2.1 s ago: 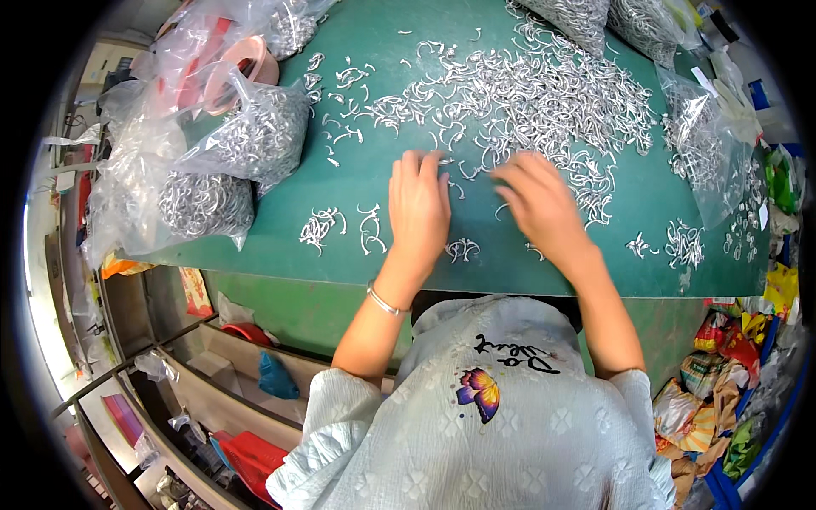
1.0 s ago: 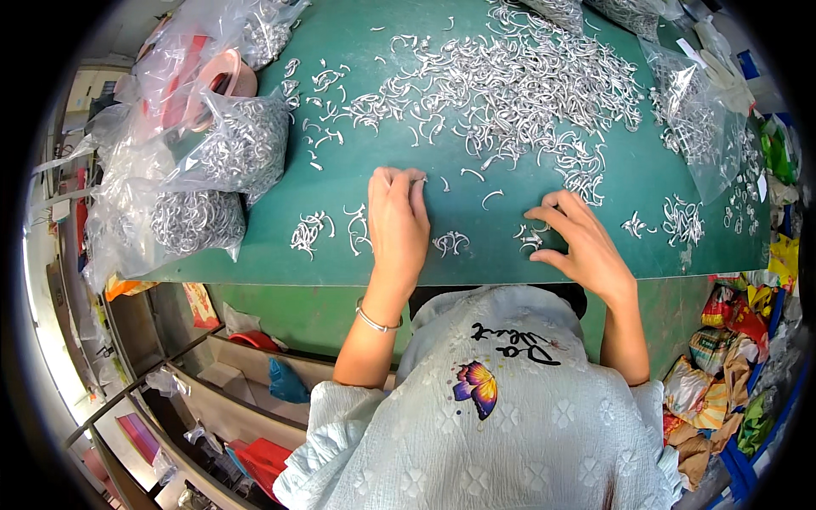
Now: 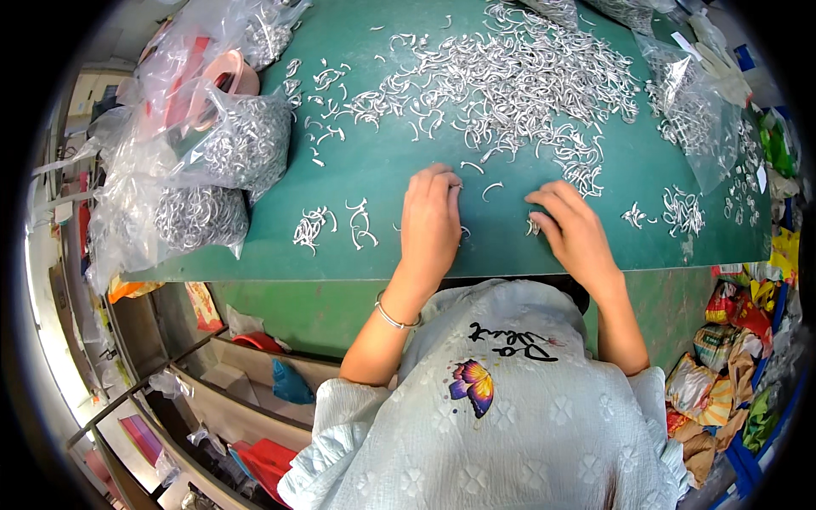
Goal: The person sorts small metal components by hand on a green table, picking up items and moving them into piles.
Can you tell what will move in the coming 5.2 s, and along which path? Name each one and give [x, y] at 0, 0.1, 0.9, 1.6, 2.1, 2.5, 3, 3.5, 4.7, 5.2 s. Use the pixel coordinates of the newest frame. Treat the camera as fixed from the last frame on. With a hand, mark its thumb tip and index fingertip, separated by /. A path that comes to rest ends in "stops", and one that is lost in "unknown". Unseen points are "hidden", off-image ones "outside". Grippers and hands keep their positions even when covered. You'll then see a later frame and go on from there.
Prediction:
small cluster of short metal pieces: [532, 226] [532, 226] [543, 223] [600, 236] [580, 232] [563, 230] [538, 230] stops
small bunch of silver metal pieces: [635, 217] [635, 217] [635, 217] [635, 217] [635, 217] [635, 217] [628, 223] [610, 224] hidden hidden
left hand: [453, 190]/[455, 181] [458, 199]/[460, 191] [459, 211]/[471, 204] [537, 233]/[551, 230] [600, 213]/[614, 205] [537, 255]/[548, 215] [563, 273]/[571, 258] [575, 240]/[596, 257] outside [518, 269]/[539, 283]
right hand: [537, 218]/[535, 201] [551, 224]/[550, 205] [534, 241]/[539, 230] [593, 244]/[595, 237] [569, 256]/[566, 239] [556, 259]/[563, 240] [626, 223]/[637, 206] [599, 239]/[604, 215] [599, 227]/[606, 214] [534, 241]/[530, 216]

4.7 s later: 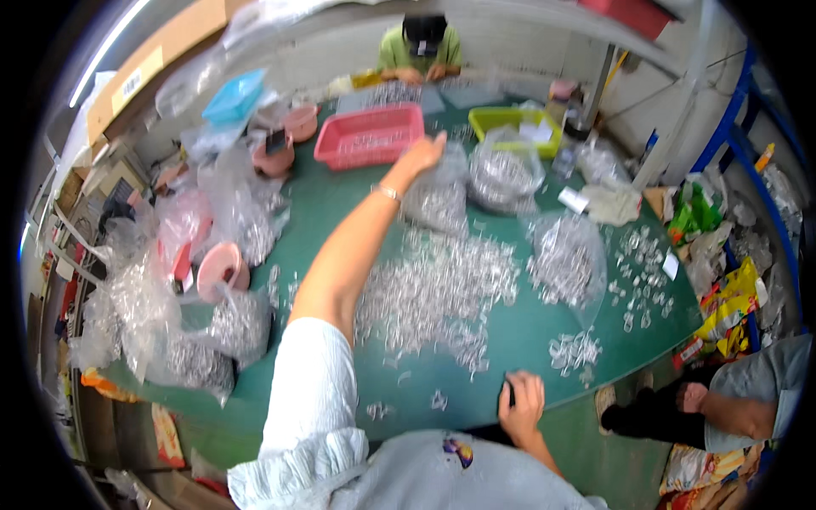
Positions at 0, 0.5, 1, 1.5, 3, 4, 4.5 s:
small cluster of metal hooks: [379, 411] [379, 411] [379, 411] [379, 411] [379, 411] [397, 452] hidden
small cluster of short metal pieces: [439, 400] [444, 395] [452, 445] [488, 351] hidden hidden hidden
left hand: [452, 134]/[443, 152] [446, 426]/[465, 435] [462, 426]/[471, 439] [486, 333]/[502, 335] [213, 298]/[216, 289] [404, 430]/[410, 443] [207, 261]/[219, 274]
right hand: [510, 386]/[512, 375] [452, 404]/[446, 386] [484, 428]/[482, 423] [517, 382]/[520, 371] [531, 371]/[530, 365] [419, 444]/[407, 437] [423, 411]/[415, 408]

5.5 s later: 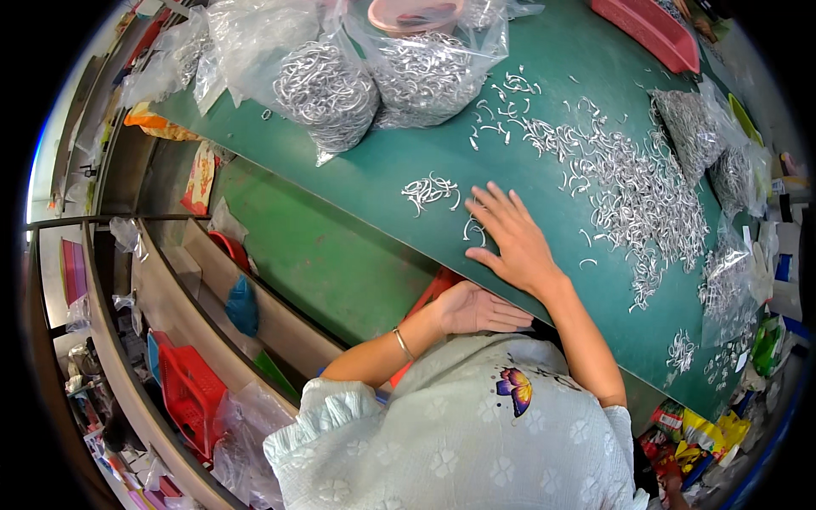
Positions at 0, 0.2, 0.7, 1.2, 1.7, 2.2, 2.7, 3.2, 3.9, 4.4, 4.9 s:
small pile of curved metal pieces: [430, 191] [430, 191] [410, 199] [408, 250] [407, 300] [260, 54] hidden hidden hidden hidden hidden
small group of long curved metal pieces: [474, 229] [478, 257] hidden hidden hidden hidden hidden hidden hidden hidden hidden
left hand: [494, 272]/[524, 303] [486, 264]/[518, 298] [429, 251]/[447, 264] [440, 261]/[456, 265] [412, 263]/[417, 270] [275, 31]/[273, 45] [549, 191]/[578, 157] [580, 237]/[605, 227] [555, 151]/[569, 136] [591, 264]/[598, 255] [579, 289]/[586, 282]
right hand: [475, 255]/[475, 209] [479, 286]/[478, 231] [408, 239]/[392, 197] [431, 310]/[415, 287] [426, 328]/[410, 311] [520, 302]/[520, 291] [606, 218]/[637, 193] [624, 285]/[632, 273] [633, 284]/[643, 272] [617, 279]/[628, 269] [627, 294]/[632, 294]

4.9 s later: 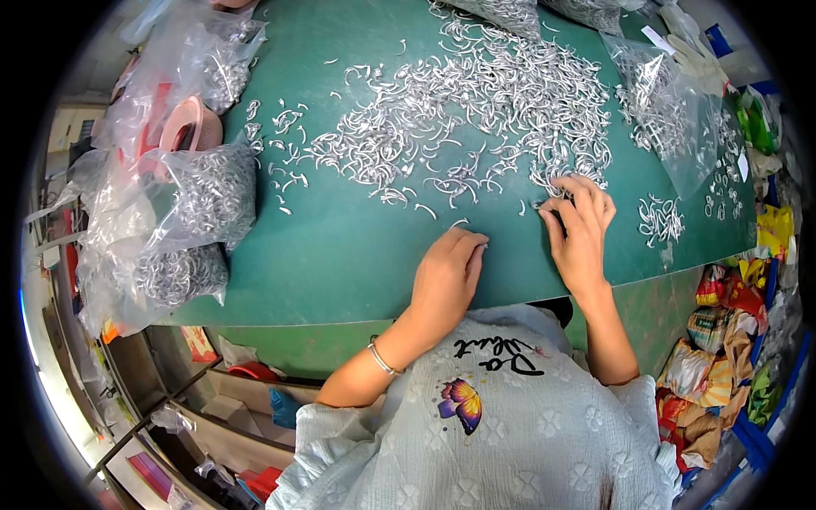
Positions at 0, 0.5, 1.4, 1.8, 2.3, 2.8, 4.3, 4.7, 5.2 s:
left hand: [479, 250]/[482, 239] [504, 247]/[513, 233] [499, 226]/[508, 208] [508, 247]/[514, 235] [483, 265]/[490, 250] [467, 269]/[470, 256] [418, 260]/[407, 237] [393, 259]/[387, 242] [380, 260]/[374, 253]
right hand: [545, 212]/[549, 208] [532, 246]/[538, 222] [533, 241]/[538, 229] [525, 206]/[527, 186] [578, 188]/[579, 171] [515, 249]/[517, 241] [453, 222]/[461, 214] [426, 252]/[428, 246] [445, 202]/[446, 195]

